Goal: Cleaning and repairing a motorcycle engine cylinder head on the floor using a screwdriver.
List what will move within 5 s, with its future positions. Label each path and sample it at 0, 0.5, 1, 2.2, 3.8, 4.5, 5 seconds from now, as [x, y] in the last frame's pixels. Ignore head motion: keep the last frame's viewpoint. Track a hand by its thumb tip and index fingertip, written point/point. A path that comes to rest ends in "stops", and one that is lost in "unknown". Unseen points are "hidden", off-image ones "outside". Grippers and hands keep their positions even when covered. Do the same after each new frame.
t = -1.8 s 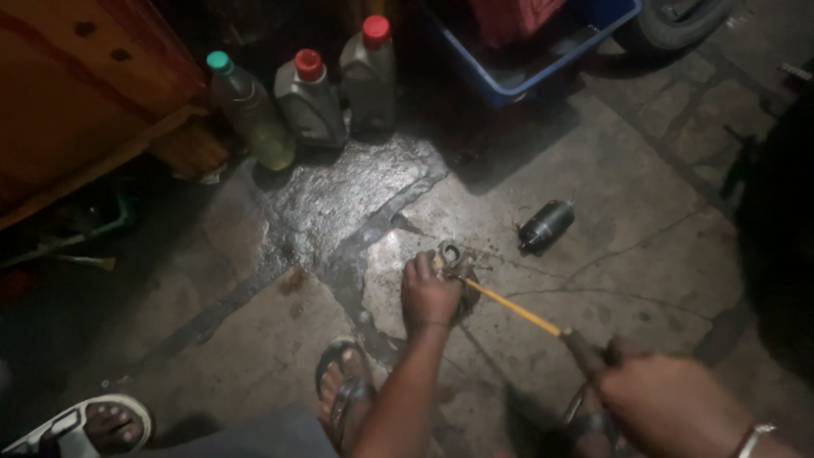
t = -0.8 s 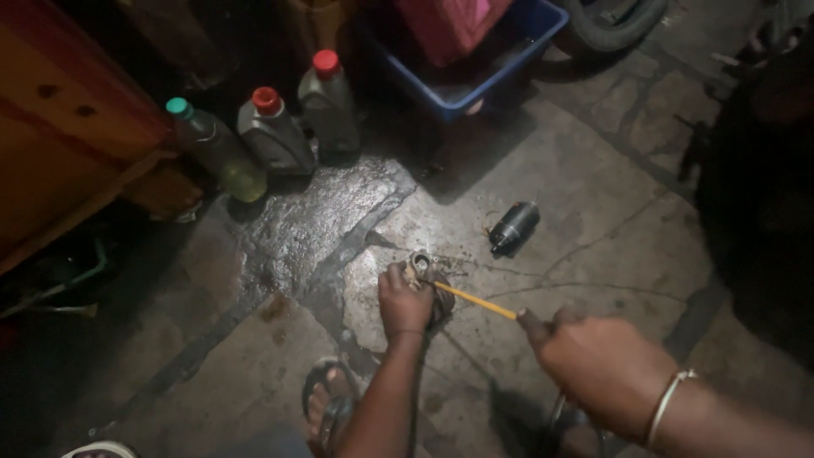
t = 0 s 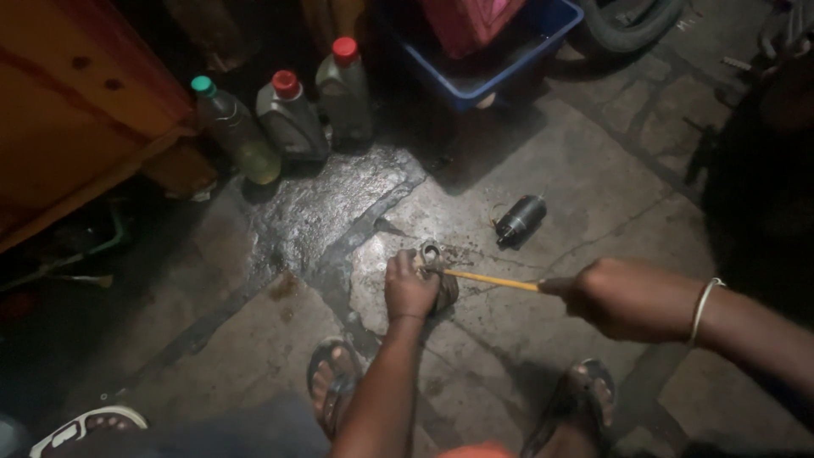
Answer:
yellow-shaft screwdriver: [519, 285] [507, 310] [517, 288] [504, 305] hidden hidden [502, 365]
finned metal engine cylinder head: [432, 275] [429, 273] [430, 274] [431, 275] [426, 292] [425, 291] [432, 277]
left hand: [440, 259]/[414, 253] [438, 265]/[410, 253] [436, 261]/[415, 250] [436, 270]/[416, 253] [444, 310]/[401, 273] [447, 306]/[401, 266] [452, 290]/[412, 258]
right hand: [575, 313]/[554, 298] [578, 370]/[535, 314] [587, 328]/[557, 307] [574, 359]/[551, 340] unknown

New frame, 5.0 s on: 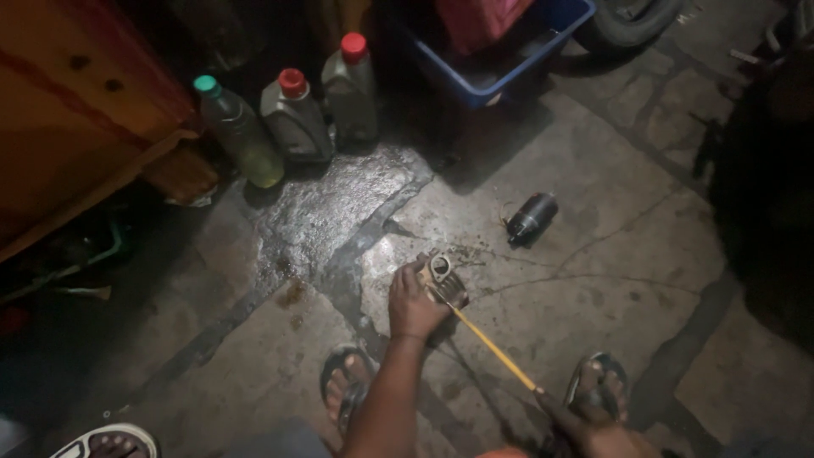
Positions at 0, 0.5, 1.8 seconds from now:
yellow-shaft screwdriver: [516, 371] [513, 369] [605, 318]
finned metal engine cylinder head: [441, 284] [440, 284] [448, 268]
left hand: [463, 297]/[420, 265] [459, 291]/[419, 264] [463, 293]/[418, 240]
right hand: [557, 435]/[543, 399] [572, 440]/[549, 406] [691, 395]/[653, 354]

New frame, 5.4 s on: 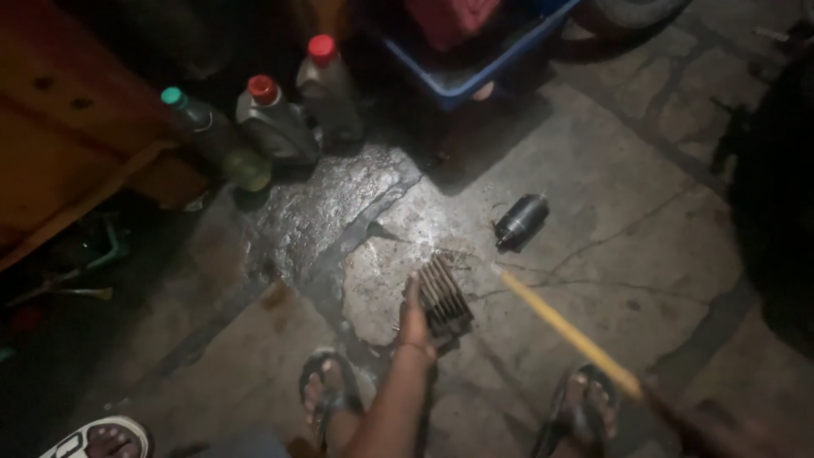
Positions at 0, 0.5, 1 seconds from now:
finned metal engine cylinder head: [441, 300] [417, 314] [402, 307]
left hand: [416, 275]/[430, 283] [378, 307]/[424, 297] [391, 294]/[370, 293]

